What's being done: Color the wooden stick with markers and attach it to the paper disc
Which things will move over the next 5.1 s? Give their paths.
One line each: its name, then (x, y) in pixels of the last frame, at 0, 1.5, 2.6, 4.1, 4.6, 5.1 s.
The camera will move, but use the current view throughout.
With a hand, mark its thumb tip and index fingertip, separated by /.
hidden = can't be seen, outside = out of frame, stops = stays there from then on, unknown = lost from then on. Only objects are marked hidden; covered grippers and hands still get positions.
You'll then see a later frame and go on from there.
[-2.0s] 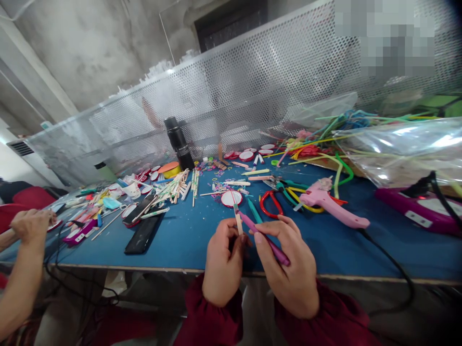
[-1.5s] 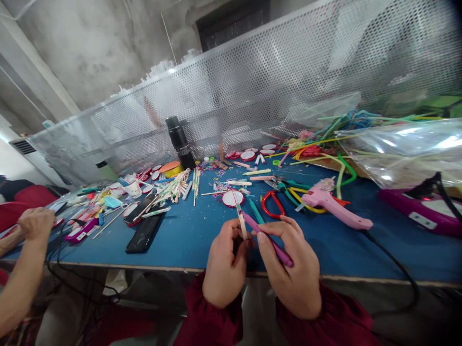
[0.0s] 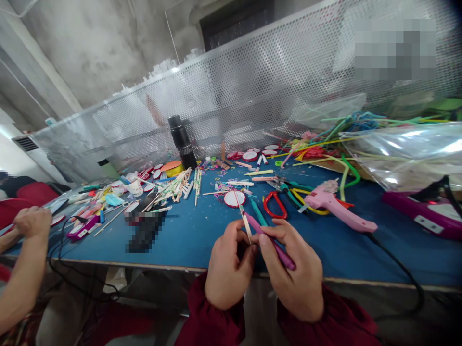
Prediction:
left hand: (256, 245)/(253, 226) (255, 246)/(254, 226) (255, 243)/(254, 225) (250, 237)/(252, 228) (253, 242)/(254, 233) (252, 243)/(253, 231)

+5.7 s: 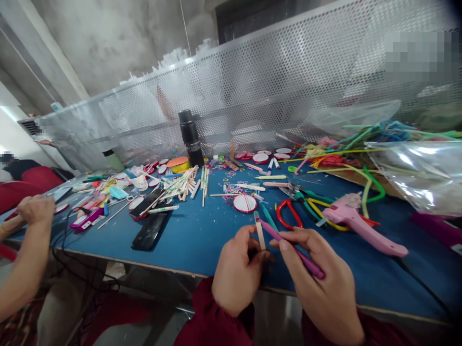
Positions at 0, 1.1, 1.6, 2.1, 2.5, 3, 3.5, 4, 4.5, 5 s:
pink-purple marker: (291, 249) (294, 250) (302, 243) (306, 251) (302, 249) (298, 249) stops
left hand: (267, 253)/(269, 236) (270, 256)/(267, 242) (270, 245)/(271, 241) (268, 238)/(269, 246) (265, 240)/(267, 244) stops
right hand: (282, 241)/(280, 239) (283, 244)/(282, 237) (292, 242)/(281, 232) (293, 247)/(284, 237) (288, 245)/(290, 236) (285, 245)/(284, 239) (286, 242)/(285, 238) stops

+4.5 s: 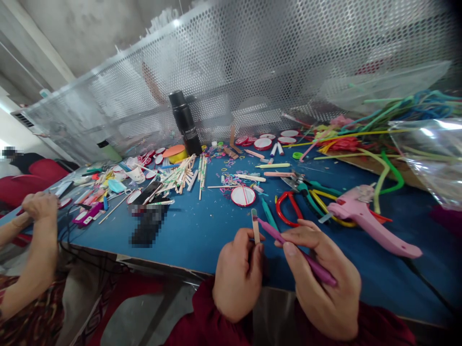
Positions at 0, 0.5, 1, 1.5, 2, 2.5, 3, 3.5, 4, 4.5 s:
pink-purple marker: (297, 254) (297, 252) (293, 245) (300, 237) stops
right hand: (285, 245)/(285, 242) (284, 243)/(282, 242) (286, 236)/(282, 242) (285, 228)/(286, 234) (290, 229)/(290, 236) stops

